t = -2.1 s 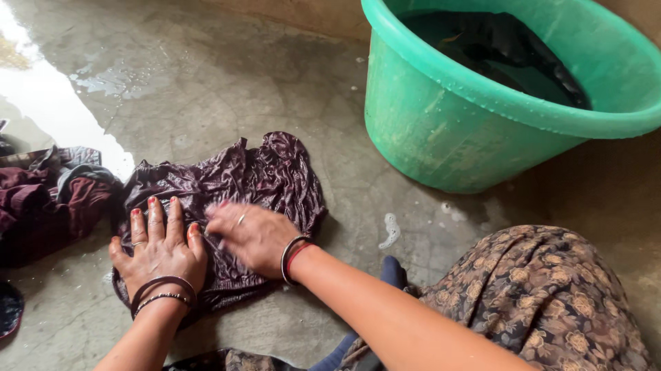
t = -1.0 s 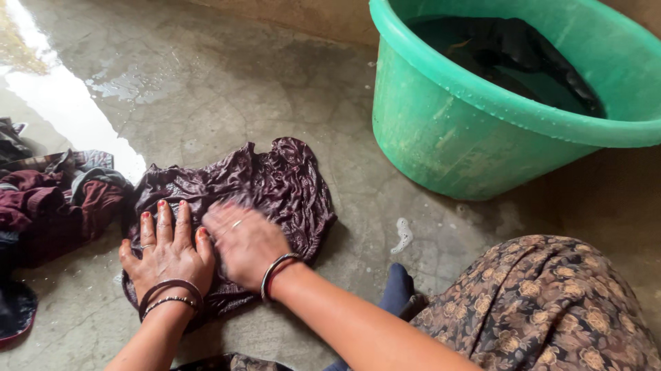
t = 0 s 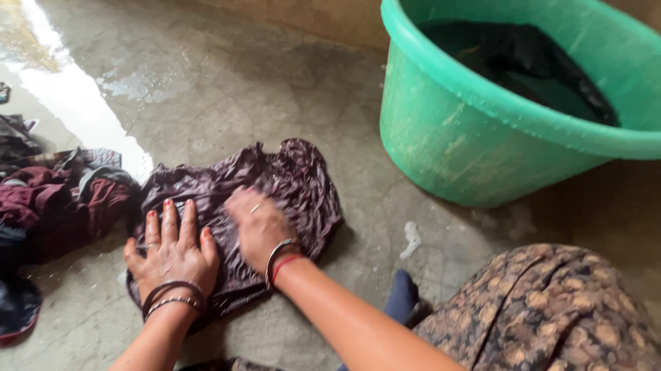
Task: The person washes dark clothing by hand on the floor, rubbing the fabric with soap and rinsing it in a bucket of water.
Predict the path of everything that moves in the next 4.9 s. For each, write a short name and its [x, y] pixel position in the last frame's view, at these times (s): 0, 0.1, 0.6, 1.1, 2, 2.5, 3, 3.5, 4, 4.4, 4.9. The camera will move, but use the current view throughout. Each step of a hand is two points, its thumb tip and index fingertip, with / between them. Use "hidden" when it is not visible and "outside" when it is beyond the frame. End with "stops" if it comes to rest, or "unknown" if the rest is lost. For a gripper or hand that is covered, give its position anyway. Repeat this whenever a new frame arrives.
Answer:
dark purple garment: [236, 222] [235, 226] [235, 226] [227, 225] [228, 222] [220, 225] [217, 229] [221, 226] stops
left hand: [205, 235]/[187, 204] [206, 235]/[187, 204] [205, 236]/[187, 205] [205, 243]/[198, 207] [206, 239]/[191, 204] [202, 247]/[188, 211] stops
right hand: [242, 222]/[228, 203] [231, 238]/[215, 219] [230, 235]/[213, 215] [240, 196]/[245, 166] [222, 216]/[206, 193] [210, 261]/[201, 240] [232, 246]/[230, 233] [234, 235]/[226, 229] [236, 230]/[233, 224] [217, 243]/[200, 240] [214, 243]/[203, 232]

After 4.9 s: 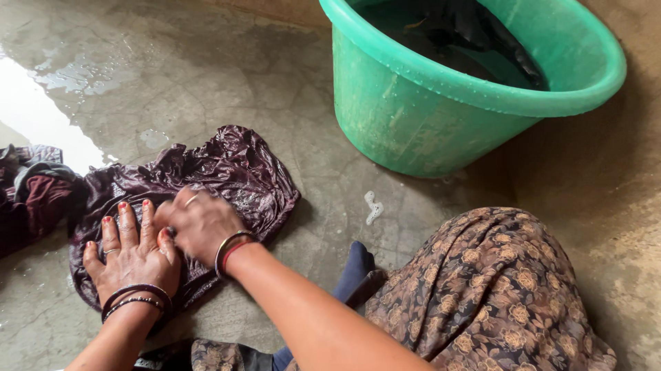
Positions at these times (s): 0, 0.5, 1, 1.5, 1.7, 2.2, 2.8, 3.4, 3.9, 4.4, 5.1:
dark purple garment: [186, 211] [187, 218] [199, 219] [195, 221] [196, 222] [196, 224] [196, 221] stops
left hand: [163, 233]/[145, 200] [167, 231]/[153, 240] [180, 238]/[166, 197] [178, 235]/[164, 194] [179, 235]/[165, 195] [178, 237]/[163, 196] [179, 236]/[162, 195] [179, 234]/[164, 194] [181, 235]/[167, 194] [180, 234]/[165, 194] [182, 237]/[168, 200]
right hand: [174, 228]/[162, 218] [200, 238]/[172, 214] [220, 207]/[201, 187] [216, 204]/[205, 189] [190, 239]/[172, 218] [221, 203]/[225, 179] [191, 232]/[177, 212] [190, 228]/[176, 205] [215, 225]/[216, 190] [226, 204]/[217, 188] [188, 215]/[169, 187]

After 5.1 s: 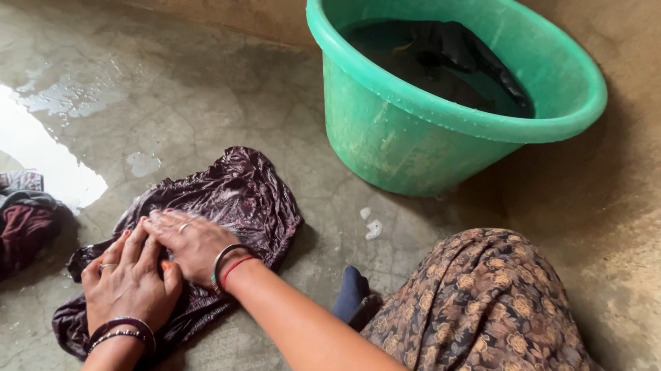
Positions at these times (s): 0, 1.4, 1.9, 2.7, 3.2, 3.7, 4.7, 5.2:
dark purple garment: [188, 245] [181, 270] [194, 260] [196, 263] [199, 255] [200, 264] [171, 327] [159, 326]
left hand: [168, 263]/[153, 226] [163, 281]/[139, 286] [173, 272]/[173, 225] [177, 274]/[171, 224] [181, 273]/[177, 225] [185, 266]/[180, 219] [141, 268]/[155, 262] [123, 282]/[155, 262]
right hand: [175, 241]/[155, 212] [218, 239]/[217, 232] [237, 205]/[236, 201] [201, 202]/[199, 200] [204, 171]/[199, 172] [191, 187]/[203, 181] [140, 289]/[170, 260] [156, 237]/[167, 223]

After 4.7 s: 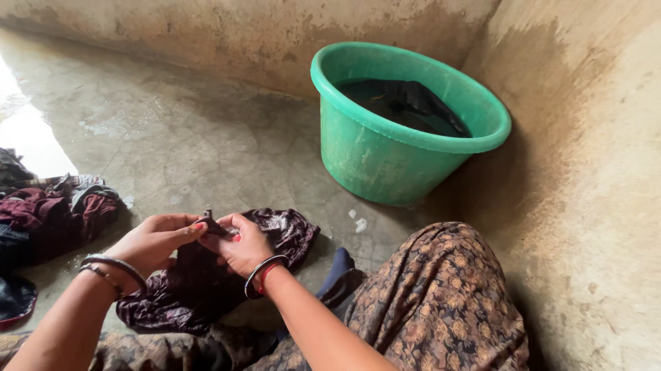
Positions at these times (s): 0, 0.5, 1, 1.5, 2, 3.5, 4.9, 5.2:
dark purple garment: [215, 270] [211, 262] [196, 263] [177, 253] [178, 239] [182, 250] [169, 266] [163, 275]
left hand: [200, 225]/[203, 228] [188, 233]/[203, 228] [154, 175]/[177, 186] [130, 172]/[151, 164] [139, 181]/[164, 193] [118, 216]/[131, 203] [137, 214]/[141, 200] [153, 224]/[158, 218]
right hand: [200, 238]/[214, 226] [219, 197]/[224, 191] [178, 201]/[176, 184] [158, 160]/[155, 169] [152, 144]/[192, 165] [77, 207]/[90, 206] [155, 209]/[162, 187] [141, 222]/[150, 211]

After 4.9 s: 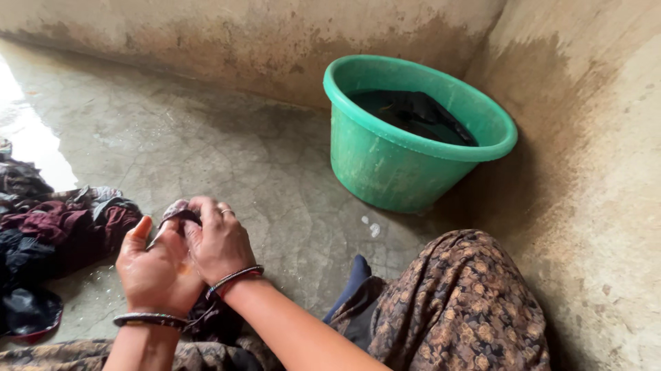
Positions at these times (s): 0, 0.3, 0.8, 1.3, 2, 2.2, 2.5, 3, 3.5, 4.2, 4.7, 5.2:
dark purple garment: [201, 278] [192, 287] [194, 279] [195, 253] [227, 271] [224, 267] [205, 274] [194, 266] [217, 257] [234, 235] [221, 225] [208, 222]
left hand: [169, 228]/[172, 215] [176, 238]/[181, 232] [128, 242]/[149, 221] [112, 238]/[136, 216] [141, 222]/[197, 202] [127, 218]/[199, 207] [136, 217]/[175, 214] [185, 216]/[186, 212] [206, 207]/[200, 199] [211, 216]/[226, 212] [206, 209]/[214, 215] [232, 216]/[203, 202]
right hand: [190, 223]/[195, 202] [179, 235]/[186, 226] [155, 208]/[166, 208] [119, 264]/[125, 257] [177, 205]/[169, 201] [179, 225]/[170, 220] [188, 230]/[181, 227] [205, 210]/[188, 221] [232, 214]/[206, 214] [244, 221]/[218, 217] [250, 208]/[242, 213] [232, 213]/[212, 211]

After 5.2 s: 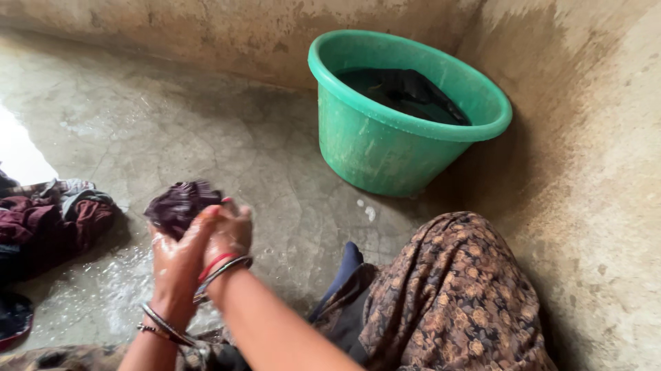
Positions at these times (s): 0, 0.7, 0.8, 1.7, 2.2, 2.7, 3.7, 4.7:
dark purple garment: [184, 209] [258, 197] [243, 223] [190, 251] [186, 227] [204, 218] [198, 251] [183, 223]
left hand: [209, 202]/[175, 187] [171, 208]/[210, 207] [164, 199]/[200, 202] [136, 199]/[150, 219] [151, 188]/[169, 203] [210, 200]/[197, 202] [125, 192]/[152, 219] [188, 207]/[191, 214]
right hand: [212, 199]/[190, 197] [193, 187]/[194, 202] [189, 209]/[190, 218] [218, 213]/[196, 221] [235, 202]/[191, 206] [219, 218]/[185, 217] [219, 221]/[199, 223] [221, 206]/[195, 210]

